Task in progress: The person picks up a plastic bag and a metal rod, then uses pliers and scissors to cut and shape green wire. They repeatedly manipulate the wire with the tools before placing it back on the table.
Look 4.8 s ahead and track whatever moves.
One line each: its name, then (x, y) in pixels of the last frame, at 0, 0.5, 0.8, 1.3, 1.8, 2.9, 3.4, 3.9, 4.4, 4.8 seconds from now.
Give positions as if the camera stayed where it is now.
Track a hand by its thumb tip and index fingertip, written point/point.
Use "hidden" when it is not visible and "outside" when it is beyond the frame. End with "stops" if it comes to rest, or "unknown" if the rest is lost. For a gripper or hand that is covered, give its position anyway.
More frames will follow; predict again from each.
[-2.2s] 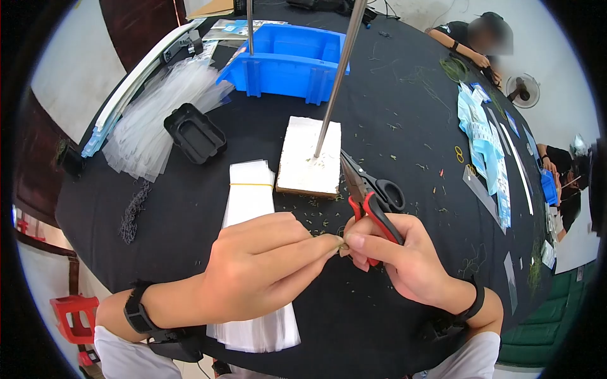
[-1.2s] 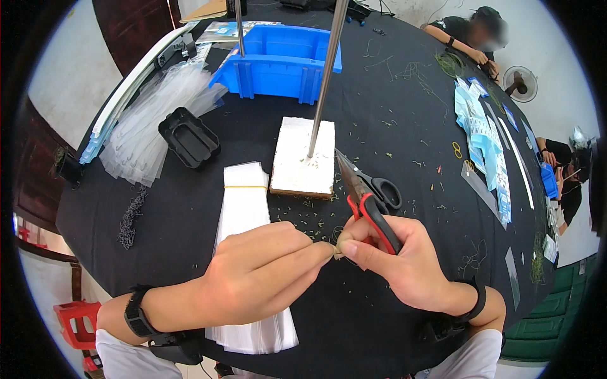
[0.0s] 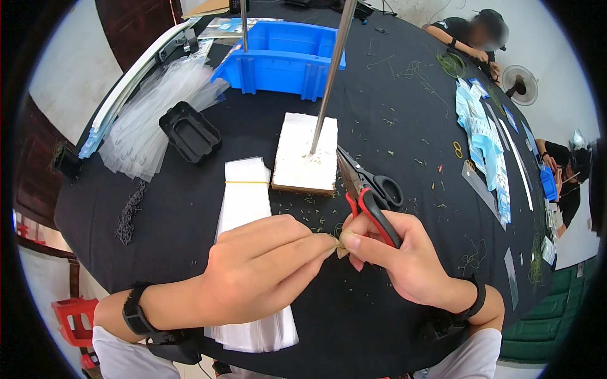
red-handled pliers: (360, 195) (366, 197) (372, 201) (364, 219) (364, 209) (360, 202) (357, 216) (363, 221) (358, 222) (334, 245)
small piece of green wire: (340, 245) (338, 244) (339, 246) (338, 249) (338, 248) (296, 189) (303, 198) (307, 205) (307, 195) (319, 208)
left hand: (315, 252)/(334, 242) (314, 246)/(328, 237) (315, 249)/(326, 241) (318, 253)/(331, 246) (317, 252)/(327, 245) (280, 188)/(293, 189) (290, 204)/(297, 200) (296, 210)/(301, 203) (295, 205)/(298, 195) (301, 218)/(310, 204)
right hand: (345, 239)/(341, 247) (346, 244)/(342, 249) (349, 250)/(349, 248) (351, 253)/(349, 238) (352, 249)/(350, 246) (348, 238)/(353, 204) (345, 245)/(354, 226) (345, 247)/(346, 234) (341, 246)/(347, 239) (339, 263)/(353, 248)

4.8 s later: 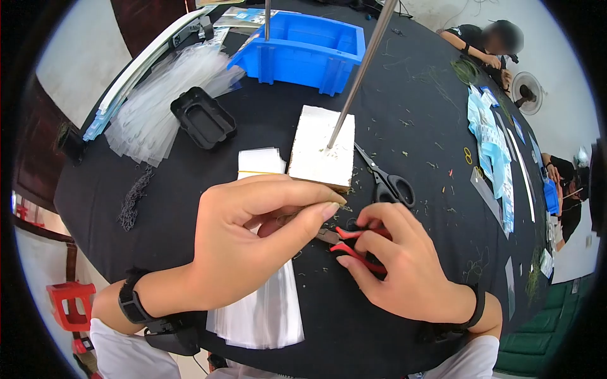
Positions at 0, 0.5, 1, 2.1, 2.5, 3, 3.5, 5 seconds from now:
black scissors: (383, 177) (383, 177) (383, 177) (358, 199) (378, 213) (358, 224) (360, 223) (359, 240)
small piece of green wire: (341, 203) (360, 246) (353, 246) (324, 192) (325, 189) (324, 194) (330, 197) (331, 214)
left hand: (322, 212)/(332, 199) (339, 249)/(351, 238) (335, 247)/(345, 239) (310, 186)/(313, 189) (308, 185)/(311, 193) (311, 195)/(318, 199) (318, 197)/(318, 199) (322, 209)/(320, 219)
right hand: (351, 260)/(366, 246) (370, 252)/(377, 237) (366, 252)/(370, 240) (415, 187)/(373, 222) (371, 268)/(368, 237) (362, 269)/(373, 226) (361, 269)/(366, 236) (363, 290)/(369, 259)

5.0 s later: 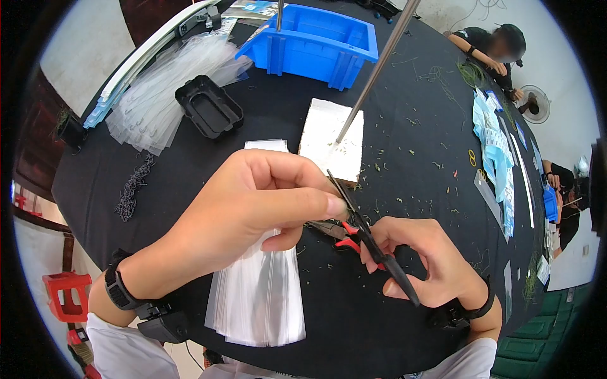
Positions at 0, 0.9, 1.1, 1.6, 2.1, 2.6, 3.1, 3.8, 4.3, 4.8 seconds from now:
black scissors: (368, 237) (368, 234) (373, 238) (372, 237) (372, 232) (403, 193) (384, 185) stops
small piece of green wire: (345, 208) (347, 203) (353, 208) (351, 204) (348, 202) (355, 202) (368, 244) (368, 249) (369, 253) (367, 246)
left hand: (336, 203)/(333, 213) (338, 196)/(322, 210) (339, 202)/(331, 212) (336, 199)/(328, 211) (334, 196)/(323, 207) (337, 202)/(334, 202) (349, 248)/(357, 239) (344, 250)/(358, 245) (346, 254)/(361, 246) (347, 250)/(351, 239)
right hand: (371, 288)/(377, 257) (365, 280)/(378, 256) (367, 288)/(383, 260) (367, 285)/(387, 260) (368, 275)/(386, 258) (385, 237)/(401, 208) (384, 249)/(394, 231) (377, 250)/(386, 244) (384, 251)/(389, 245) (378, 248)/(385, 244)

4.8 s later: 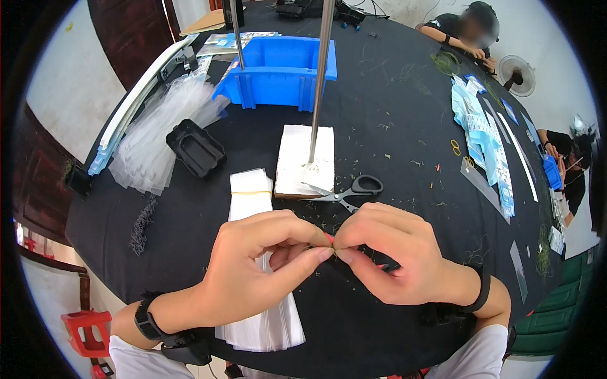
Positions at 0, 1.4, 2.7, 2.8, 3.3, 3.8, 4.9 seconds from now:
black scissors: (345, 195) (345, 198) (336, 220) (336, 220) (339, 220) (347, 209) (340, 221)
small piece of green wire: (335, 251) (305, 210) (285, 188) stops
left hand: (318, 257)/(321, 247) (294, 209)/(294, 204) (266, 185)/(272, 199) (267, 184)/(267, 203) (266, 181)/(257, 209) (266, 186)/(274, 196) (272, 184)/(267, 210)
right hand: (346, 252)/(347, 248) (374, 219)/(370, 185) (348, 261)/(348, 239) (350, 262)/(351, 241) (349, 260)/(358, 241) (345, 245)/(359, 234) (354, 253)/(353, 234)

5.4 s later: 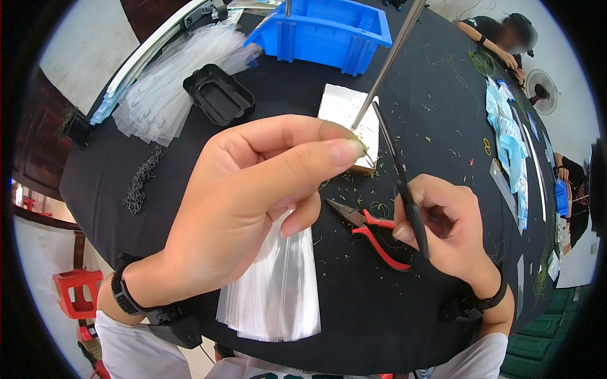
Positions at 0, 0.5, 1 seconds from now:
small piece of green wire: (363, 148) (373, 165) (371, 165)
left hand: (340, 139)/(340, 156) (352, 150)/(353, 167) (350, 152)/(339, 179)
right hand: (390, 234)/(409, 220) (385, 239)/(417, 204) (388, 234)/(420, 195)

